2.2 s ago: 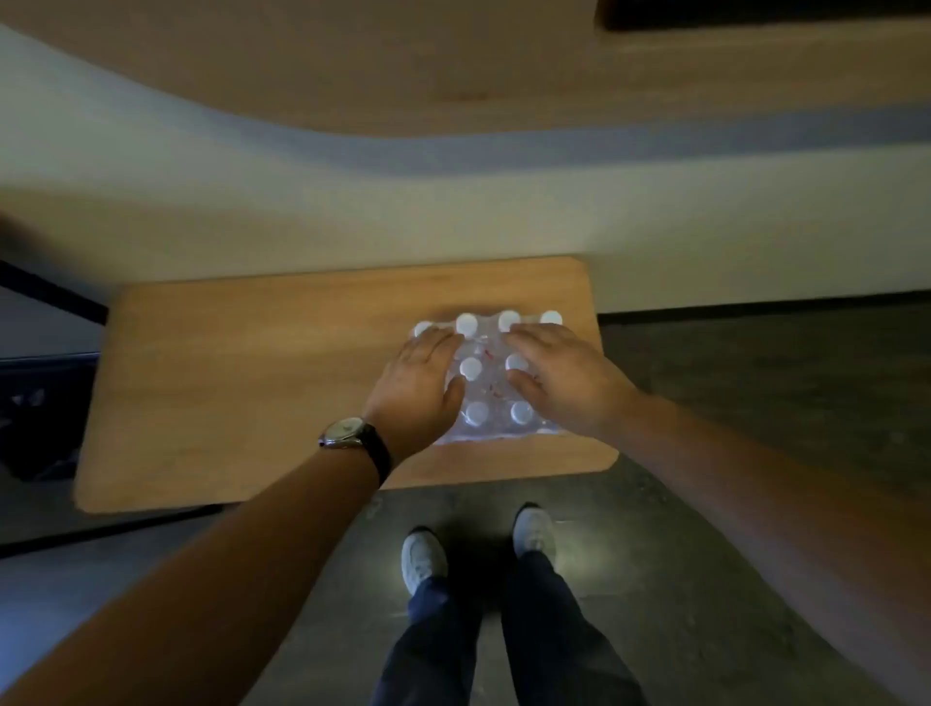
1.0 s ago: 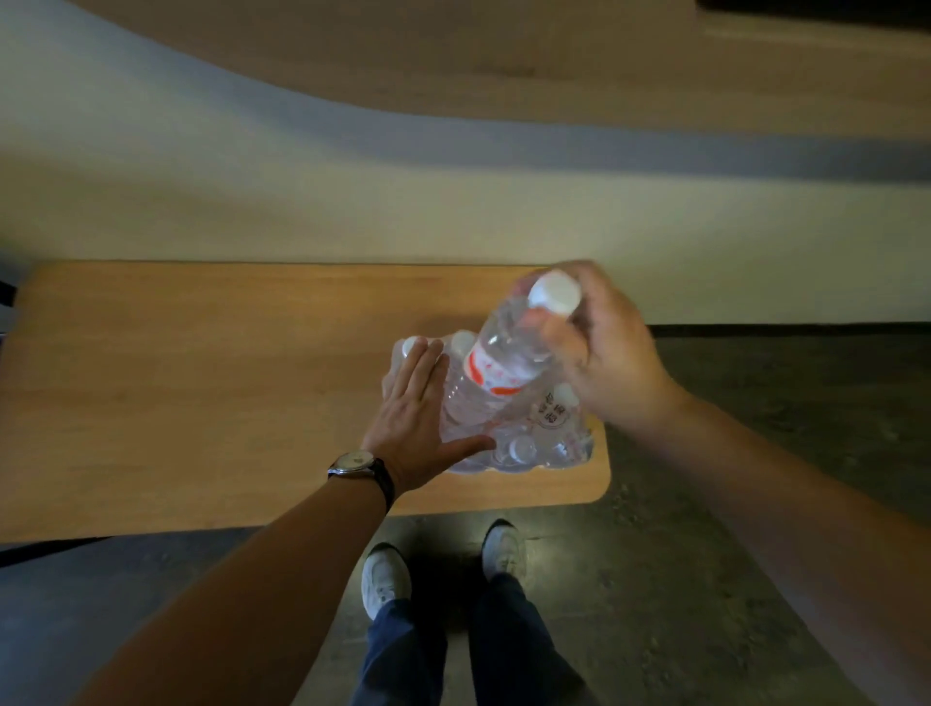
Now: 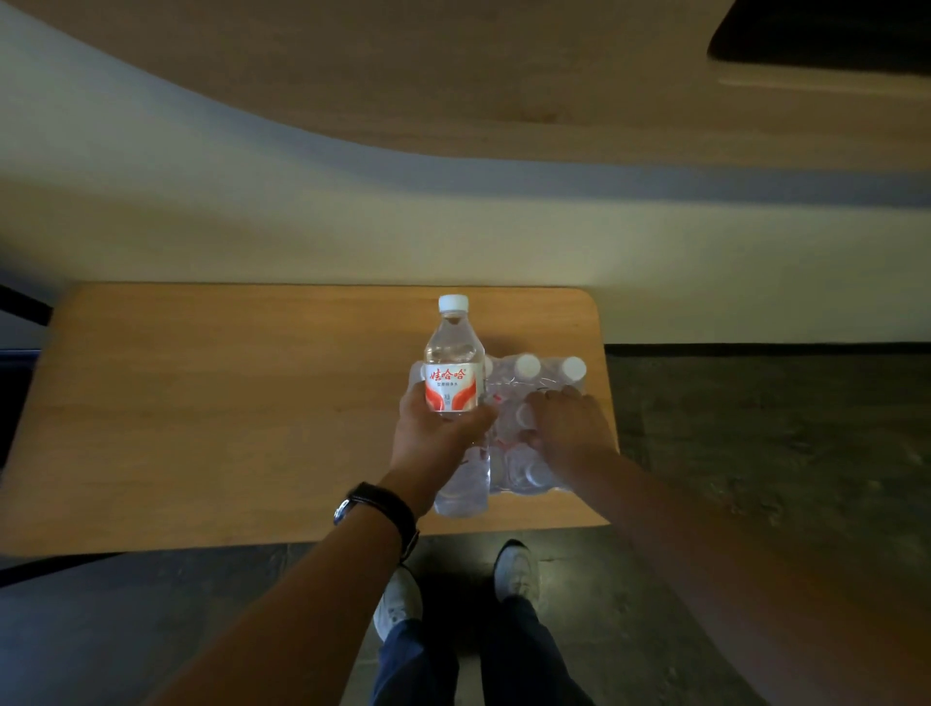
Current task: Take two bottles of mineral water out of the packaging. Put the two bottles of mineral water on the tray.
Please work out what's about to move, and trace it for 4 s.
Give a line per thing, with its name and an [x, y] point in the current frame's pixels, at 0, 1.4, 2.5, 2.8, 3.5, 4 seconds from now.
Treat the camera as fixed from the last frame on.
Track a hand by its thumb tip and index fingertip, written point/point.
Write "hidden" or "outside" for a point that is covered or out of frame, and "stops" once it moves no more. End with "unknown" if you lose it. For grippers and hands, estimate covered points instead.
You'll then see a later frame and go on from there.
red-label water bottle: [457, 408] outside hidden hidden hidden hidden
left hand: [492, 414]/[473, 399] outside unknown
right hand: [516, 427]/[531, 403] outside unknown

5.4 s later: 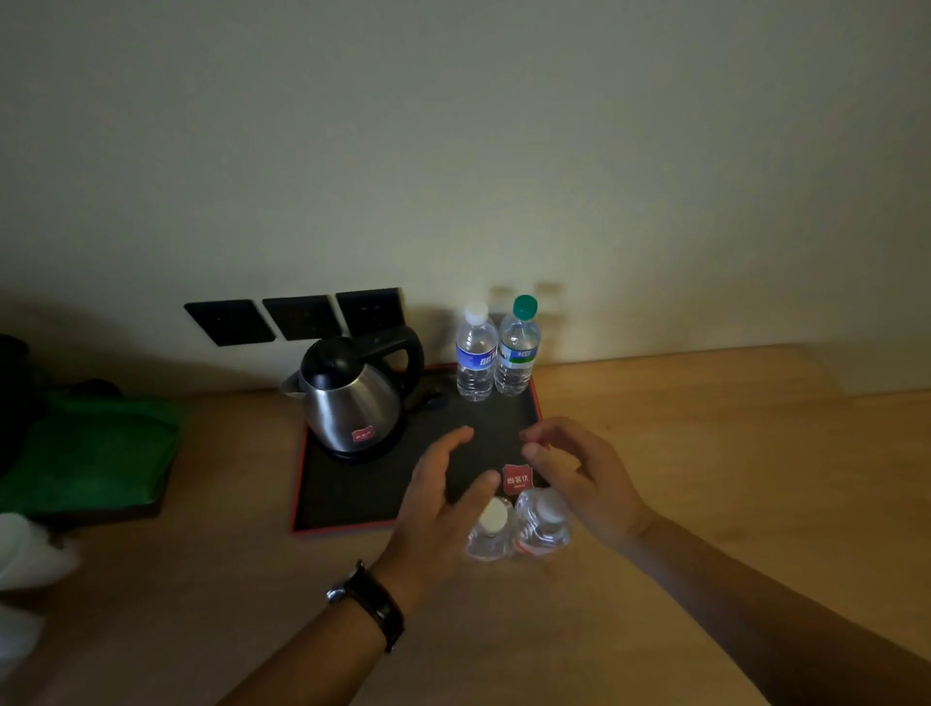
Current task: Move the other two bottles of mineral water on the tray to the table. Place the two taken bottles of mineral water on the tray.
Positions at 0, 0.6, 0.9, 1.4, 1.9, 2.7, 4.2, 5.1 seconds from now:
red-label water bottle: [492, 530] [492, 530] [492, 530] [492, 530] [492, 530] [492, 530] [476, 352] [473, 356]
red-label water bottle: [543, 523] [543, 523] [543, 523] [543, 523] [543, 523] [543, 523] [515, 350] [517, 349]
blue-label water bottle with white cap: [474, 355] [478, 356] [492, 354] [698, 399] [814, 479] [806, 475] stops
water bottle with green cap: [516, 348] [516, 347] [534, 348] [773, 410] [921, 512] outside hidden hidden
left hand: [495, 479]/[474, 429] [494, 329]/[480, 314] [517, 319]/[503, 305] [752, 379]/[743, 357] [890, 473]/[882, 449] [579, 412]/[576, 397] [489, 327]/[478, 309] [489, 379]/[461, 353]
right hand: [526, 445]/[524, 436] [508, 323]/[516, 307] [531, 323]/[540, 310] [766, 384]/[786, 370] [905, 483]/outside [588, 427]/[582, 401] [504, 328]/[507, 317] [509, 374]/[522, 325]

